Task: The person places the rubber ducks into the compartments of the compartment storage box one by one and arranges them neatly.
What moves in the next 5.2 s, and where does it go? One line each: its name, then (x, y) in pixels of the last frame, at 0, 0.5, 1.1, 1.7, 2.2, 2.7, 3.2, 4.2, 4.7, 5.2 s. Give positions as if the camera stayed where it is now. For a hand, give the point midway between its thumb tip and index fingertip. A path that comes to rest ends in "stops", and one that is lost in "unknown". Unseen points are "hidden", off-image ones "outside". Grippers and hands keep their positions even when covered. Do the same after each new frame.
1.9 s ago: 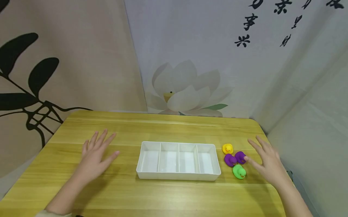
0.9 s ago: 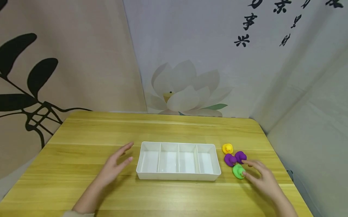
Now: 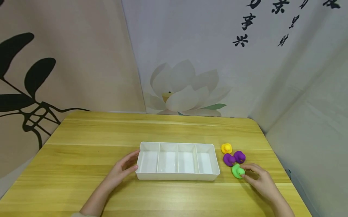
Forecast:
green rubber duck: (238, 171) (240, 172) (238, 170) (230, 166) (215, 162) (199, 157) (184, 154) (157, 155) (151, 156) (151, 157)
right hand: (236, 171) (238, 171) (237, 169) (229, 166) (215, 163) (198, 157) (182, 155) (154, 155) (147, 155) (147, 156)

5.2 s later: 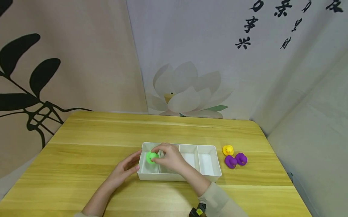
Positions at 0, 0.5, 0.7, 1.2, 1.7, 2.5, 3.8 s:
right hand: (148, 156) (147, 157) (147, 158) (146, 159) (146, 159) (158, 154) (207, 153)

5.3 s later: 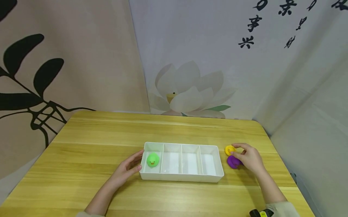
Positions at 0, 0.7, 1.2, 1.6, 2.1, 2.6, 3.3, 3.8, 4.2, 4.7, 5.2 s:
yellow rubber duck: (230, 151) (230, 151) (232, 149) (231, 147) (223, 148) (209, 150) (190, 153) (179, 156) (174, 158) (172, 161) (170, 163)
right hand: (228, 149) (227, 149) (230, 148) (230, 148) (222, 149) (207, 152) (188, 156) (177, 158) (171, 160) (169, 161) (167, 162)

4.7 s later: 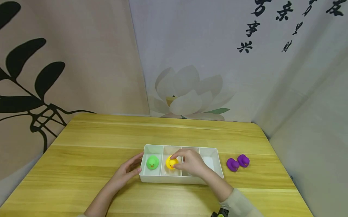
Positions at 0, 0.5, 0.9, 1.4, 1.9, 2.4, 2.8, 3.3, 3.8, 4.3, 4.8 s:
right hand: (169, 163) (168, 164) (168, 164) (174, 163) (190, 162) (212, 159) (227, 158) (241, 160) (244, 159) stops

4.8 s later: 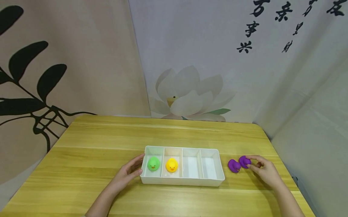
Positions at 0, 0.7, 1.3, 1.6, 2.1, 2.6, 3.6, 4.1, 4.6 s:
purple rubber duck: (245, 162) (247, 161) (243, 159) (240, 158) (228, 159) (216, 160) (196, 162) (194, 163) (193, 164)
right hand: (243, 161) (245, 161) (242, 159) (239, 160) (228, 162) (215, 162) (194, 163) (191, 163) (189, 164)

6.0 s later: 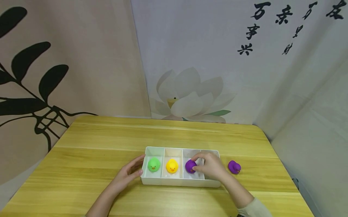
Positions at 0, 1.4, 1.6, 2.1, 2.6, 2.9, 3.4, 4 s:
right hand: (189, 165) (225, 164) (228, 164) (234, 166) stops

